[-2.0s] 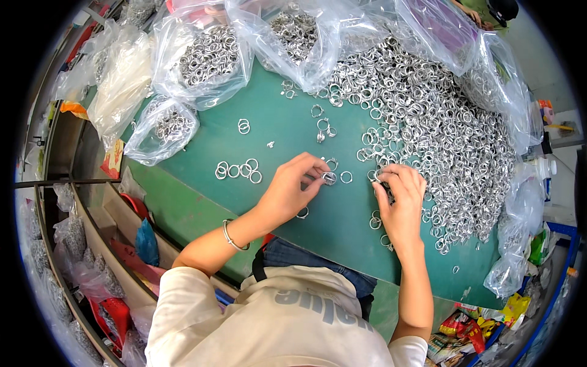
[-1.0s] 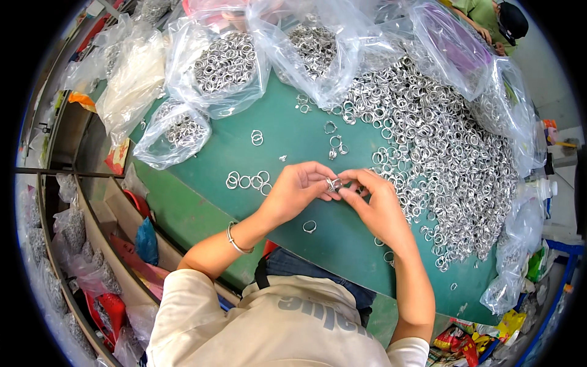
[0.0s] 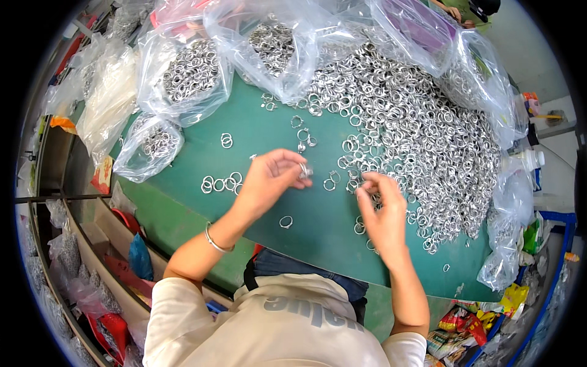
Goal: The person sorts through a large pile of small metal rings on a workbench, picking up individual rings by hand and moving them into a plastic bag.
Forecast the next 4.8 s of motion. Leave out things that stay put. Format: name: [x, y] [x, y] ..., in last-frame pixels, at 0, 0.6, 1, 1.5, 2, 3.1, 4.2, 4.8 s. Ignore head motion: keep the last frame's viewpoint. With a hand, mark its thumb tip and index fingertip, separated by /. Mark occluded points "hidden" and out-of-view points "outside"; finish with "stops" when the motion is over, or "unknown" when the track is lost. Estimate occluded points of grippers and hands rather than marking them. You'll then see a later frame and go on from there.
small stack of silver rings: [305, 171] hidden hidden hidden [358, 214] [330, 239] [324, 252] [329, 249]
silver ring: hidden [402, 173] [397, 189] [382, 196] [364, 216] hidden hidden hidden
pair of silver rings: [371, 244] [371, 244] [371, 244] [371, 244] [371, 244] [371, 244] [377, 251] [416, 268]
left hand: [300, 168]/[306, 160] [339, 176]/[349, 161] [341, 159]/[358, 138] [348, 174]/[356, 166] [355, 223]/[368, 208] [328, 246]/[337, 234] [323, 259]/[333, 247] [327, 256]/[338, 244]
right hand: [356, 193]/[365, 176] [399, 173]/[401, 170] [395, 195]/[398, 182] [383, 199]/[384, 199] [364, 227]/[362, 219] [383, 249]/[392, 233] [371, 252]/[378, 244] [417, 251]/[437, 242]

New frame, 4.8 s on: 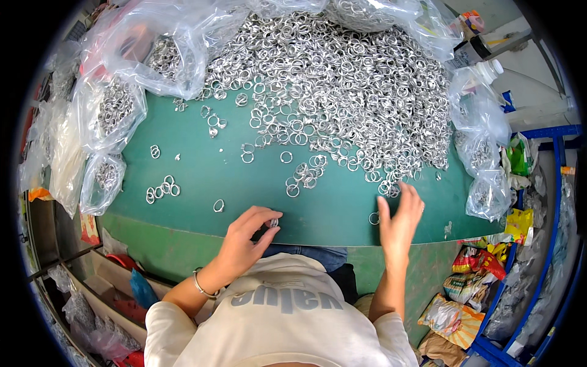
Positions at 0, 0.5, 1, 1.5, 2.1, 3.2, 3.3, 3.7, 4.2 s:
small stack of silver rings: [273, 222] [284, 209] [295, 196] [294, 201] hidden [233, 203] [233, 204] [232, 204] hidden
left hand: [275, 230]/[279, 214] [294, 203]/[303, 191] [294, 206]/[300, 187] [293, 209]/[298, 195] [271, 227]/[273, 209] [246, 215]/[246, 203] [245, 217]/[245, 204] [241, 220]/[244, 204] unknown
right hand: [380, 199]/[399, 184] [327, 187]/[328, 156] [330, 195]/[337, 182] [338, 194]/[338, 186] [307, 215]/[305, 196] [311, 182]/[306, 165] [329, 167]/[326, 152] [266, 199]/[259, 168] [261, 145]/[270, 109]

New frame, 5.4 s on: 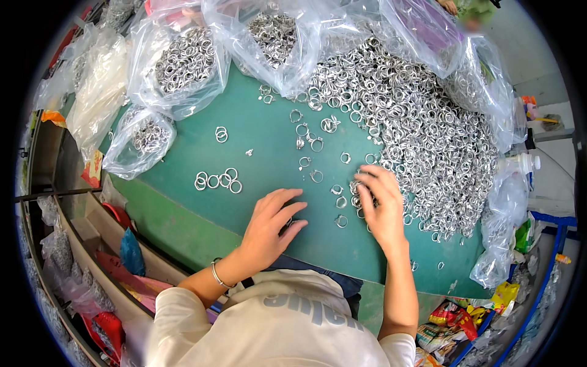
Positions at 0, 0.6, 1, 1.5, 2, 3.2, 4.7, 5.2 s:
left hand: [301, 225]/[305, 205] [302, 230]/[318, 217] [308, 224]/[321, 215] [325, 201]/[348, 173] [338, 149]/[347, 138] [321, 172]/[332, 152] [357, 251]/[373, 240] [389, 267]/[405, 255]
right hand: [357, 192]/[358, 172] [354, 173]/[351, 162] [331, 187]/[331, 177] [355, 204]/[375, 180] [401, 145]/[409, 138] [385, 210]/[389, 207] [430, 268]/[435, 264] [415, 263]/[423, 256]

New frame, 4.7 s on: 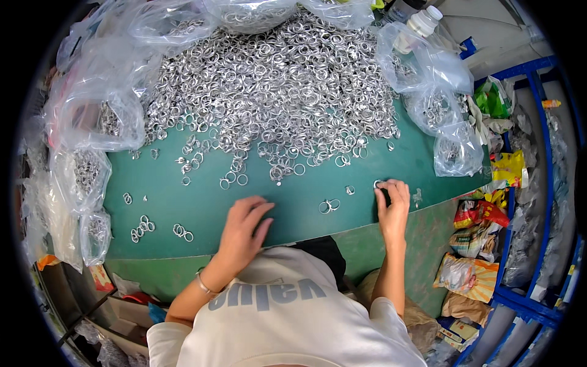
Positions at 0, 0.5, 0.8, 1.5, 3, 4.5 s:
pair of silver rings: [329, 206] [332, 205] [342, 200] hidden hidden hidden
small silver ring: [378, 184] [400, 181] stops
silver ring with ornament: [349, 190] [347, 192] [368, 192] hidden hidden hidden
left hand: [266, 221]/[268, 204] [320, 217]/[327, 196] [334, 212]/[341, 193] [318, 212]/[326, 196] [226, 224]/[225, 215] [209, 233]/[192, 216]
right hand: [377, 191]/[380, 185] [349, 198]/[352, 187] [369, 198]/[371, 193] [329, 209]/[334, 194] [286, 180]/[286, 160] [264, 187]/[262, 184]

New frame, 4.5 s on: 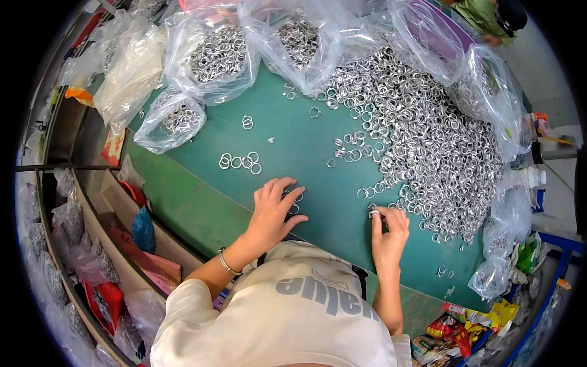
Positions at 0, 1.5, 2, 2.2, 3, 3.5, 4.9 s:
silver ring: hidden [345, 207] [331, 200] [320, 191] [273, 144] [253, 117] hidden
left hand: [300, 215]/[302, 191] [251, 165]/[253, 154] [330, 211]/[334, 189] [319, 202]/[320, 186] [271, 153]/[269, 138] [250, 126]/[252, 107] [323, 144]/[334, 133]
right hand: [376, 215]/[378, 212] [347, 205]/[346, 200] [334, 199]/[332, 188] [348, 191]/[346, 178] [356, 178]/[362, 160] [375, 167]/[383, 149] [370, 172]/[372, 162]

